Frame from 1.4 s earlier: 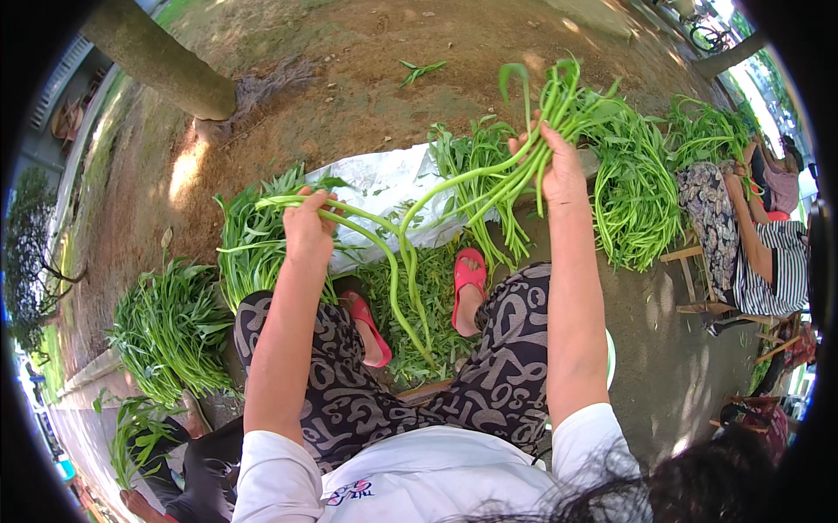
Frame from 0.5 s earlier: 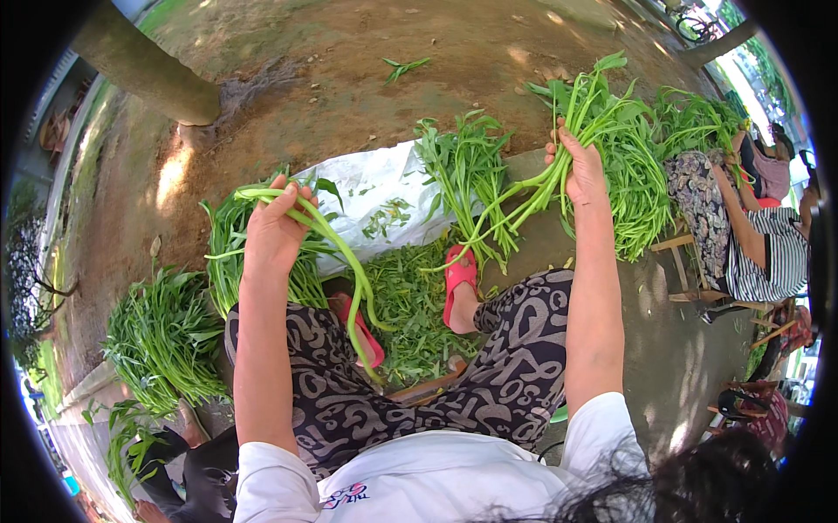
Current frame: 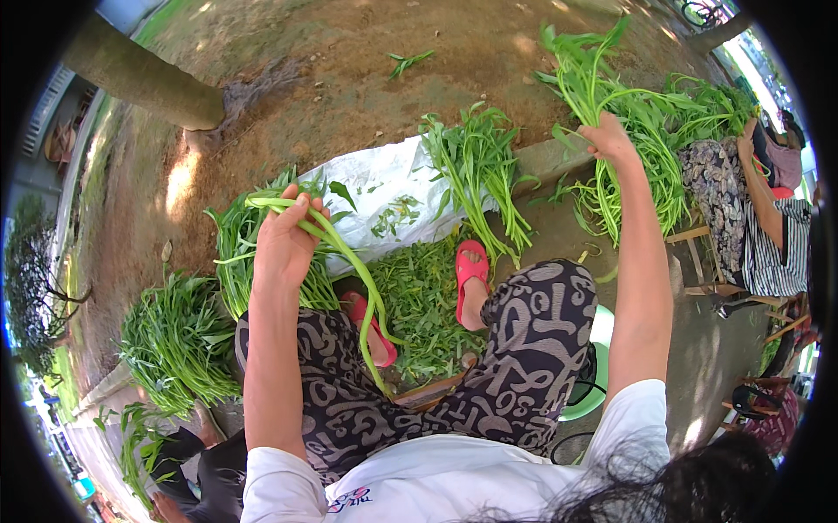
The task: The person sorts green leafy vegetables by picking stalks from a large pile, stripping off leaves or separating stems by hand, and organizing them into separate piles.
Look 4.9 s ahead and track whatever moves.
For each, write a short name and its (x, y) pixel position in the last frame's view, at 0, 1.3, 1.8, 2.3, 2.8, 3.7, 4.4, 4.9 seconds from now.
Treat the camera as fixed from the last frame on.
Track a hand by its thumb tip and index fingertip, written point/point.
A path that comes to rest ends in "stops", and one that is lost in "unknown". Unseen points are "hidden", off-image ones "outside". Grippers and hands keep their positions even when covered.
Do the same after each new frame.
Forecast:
bunch of leafy water spinach stalks: (596, 115) (486, 173) (485, 170) (480, 166) stops
pair of long water spinach stalks: (334, 241) (349, 237) (363, 224) (392, 206) (379, 219) (390, 203) (370, 204) (359, 212)
left hand: (301, 199)/(298, 186) (330, 202)/(327, 189) (360, 202)/(354, 183) (413, 201)/(397, 175) (356, 185)/(344, 165) (398, 194)/(389, 183) (325, 169)/(338, 165) (329, 175)/(329, 176)
right hand: (580, 128)/(586, 124) (483, 192)/(485, 186) (488, 183)/(504, 181) (341, 169)/(358, 155) (432, 124)/(428, 126) (388, 165)/(379, 160) (377, 176)/(374, 174) (419, 126)/(428, 100)

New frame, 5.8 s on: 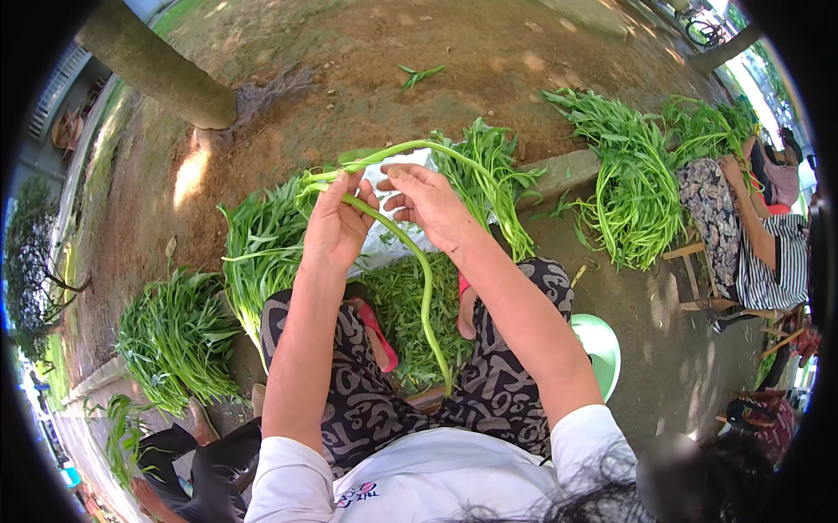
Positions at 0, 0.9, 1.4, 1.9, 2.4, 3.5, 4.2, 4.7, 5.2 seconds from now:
left hand: (339, 174)/(353, 172) (358, 178)/(360, 176) (364, 179)/(362, 170) (337, 174)/(340, 172) (320, 169)/(331, 173) (303, 171)/(315, 170) (328, 171)/(338, 173) (367, 184)/(352, 161) (375, 188)/(358, 165)
right hand: (393, 172)/(382, 175) (404, 168)/(403, 165) (413, 171)/(404, 172) (431, 151)/(437, 151) (404, 184)/(400, 190) (405, 169)/(411, 180) (382, 195)/(382, 183) (392, 181)/(386, 171) (387, 190)/(381, 184)

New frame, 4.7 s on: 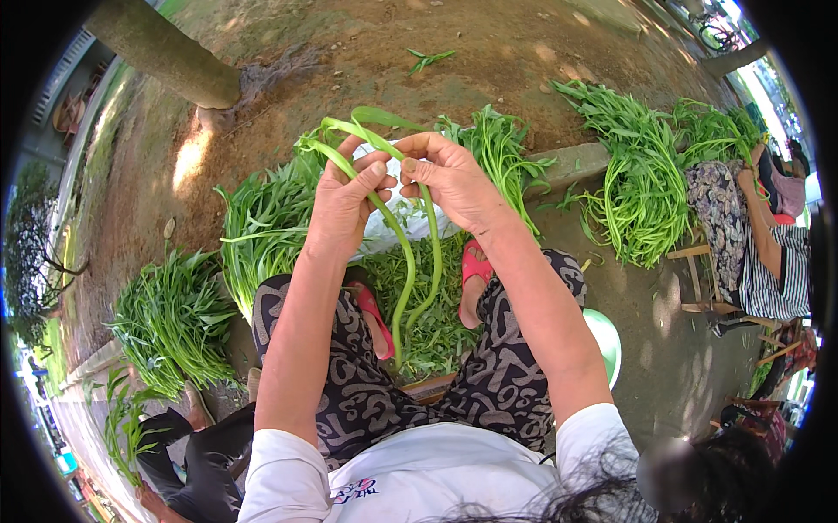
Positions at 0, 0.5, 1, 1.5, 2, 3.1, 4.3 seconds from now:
pair of long water spinach stalks: (393, 196) (400, 204) (404, 210) (419, 191) (410, 185) (411, 179) (420, 173)
left hand: (377, 163)/(361, 139) (385, 168)/(368, 144) (339, 151)/(344, 143) (399, 179)/(398, 148) (410, 189)/(407, 147) (364, 157)/(369, 165) (394, 173)/(400, 191)
right hand: (404, 160)/(398, 150) (398, 169)/(392, 164) (437, 141)/(424, 135) (437, 140)/(425, 132) (418, 157)/(402, 147) (401, 177)/(395, 158) (415, 154)/(412, 142)

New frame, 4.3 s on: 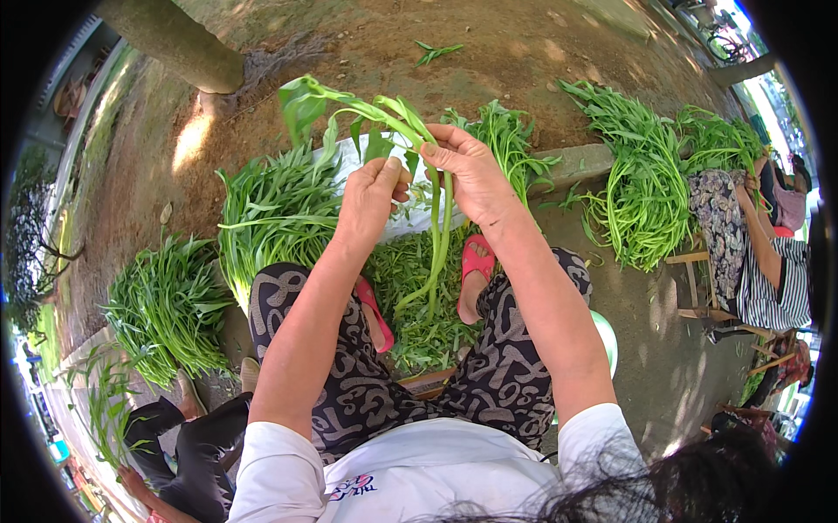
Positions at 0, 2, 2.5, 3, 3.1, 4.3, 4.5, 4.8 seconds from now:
pair of long water spinach stalks: (429, 163) (333, 163) (317, 157) (318, 158) (318, 158) (329, 155) (335, 156) (339, 157)
left hand: (403, 162)/(407, 181) (271, 120)/(277, 113) (228, 128)/(232, 125) (231, 129)/(235, 129) (231, 129)/(234, 129) (247, 125)/(267, 109) (294, 125)/(299, 107) (307, 135)/(300, 106)
right hand: (425, 144)/(422, 132) (404, 190)/(394, 176) (399, 195)/(398, 189) (404, 187)/(413, 186) (406, 185)/(414, 185) (374, 206)/(379, 152) (374, 202)/(377, 152) (406, 148)/(376, 165)

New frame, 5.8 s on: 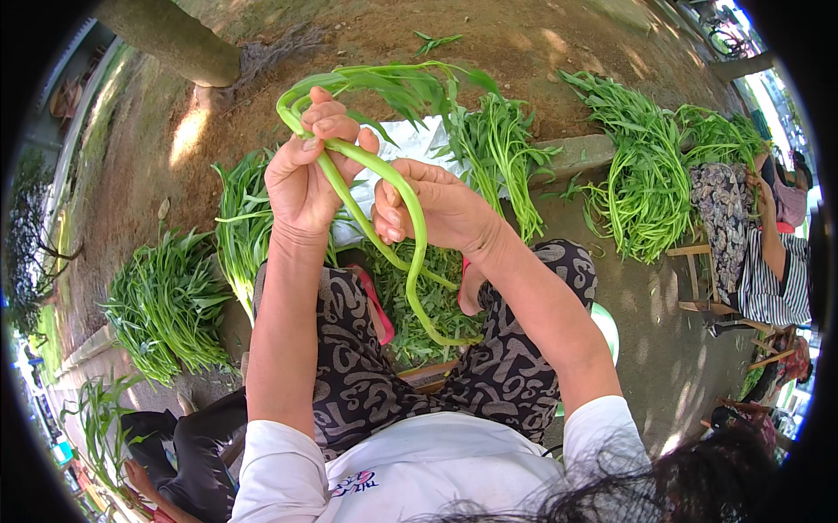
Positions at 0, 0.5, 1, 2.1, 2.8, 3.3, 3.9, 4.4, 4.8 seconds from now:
pair of long water spinach stalks: (348, 163) (327, 143) (331, 129) (322, 96) (201, 316) (216, 444) (216, 466) (205, 461) (230, 445)
left hand: (310, 149)/(312, 92) (279, 114)/(264, 88) (291, 97)/(276, 73) (289, 57)/(272, 28) (152, 339)/(130, 320) (200, 492)/(189, 487) (212, 519)/(202, 510) (202, 484)/(192, 482) (233, 496)/(226, 499)
right hand: (409, 179)/(396, 198) (422, 152)/(427, 147) (395, 177)/(403, 157) (435, 142)/(429, 144) (387, 255)/(376, 252) (360, 351)/(357, 343) (358, 408)/(369, 392) (376, 366)/(373, 349) (337, 349)/(328, 352)

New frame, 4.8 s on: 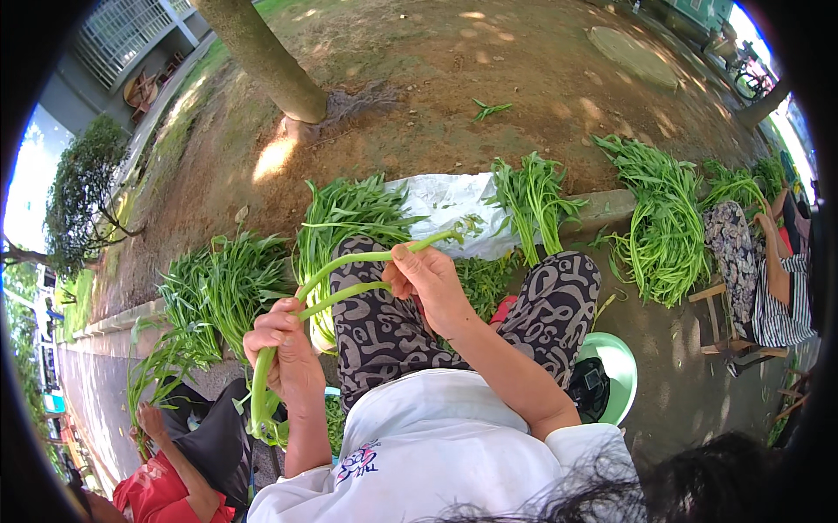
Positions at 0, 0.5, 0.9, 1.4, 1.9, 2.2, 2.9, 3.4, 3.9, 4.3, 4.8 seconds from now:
pair of long water spinach stalks: (308, 299) (328, 305) (324, 302) (305, 296) (306, 298) (309, 300) (297, 295) (288, 292) (286, 292) (289, 291) (296, 296)
left hand: (290, 337)/(282, 339) (322, 346)/(316, 345) (314, 334)/(304, 337) (277, 332)/(271, 330) (276, 331)/(271, 328) (283, 330)/(278, 328) (269, 327)/(262, 324) (251, 327)/(245, 320) (240, 330)/(234, 323) (247, 328)/(242, 321) (258, 330)/(252, 325)
right hand: (402, 250)/(391, 267) (410, 243)/(403, 264) (419, 258)/(416, 261) (443, 245)/(438, 224) (440, 256)/(437, 251) (449, 248)/(445, 253) (463, 243)/(452, 241) (443, 270)/(439, 268) (440, 273)/(434, 267) (441, 274)/(439, 269) (435, 282)/(427, 293)

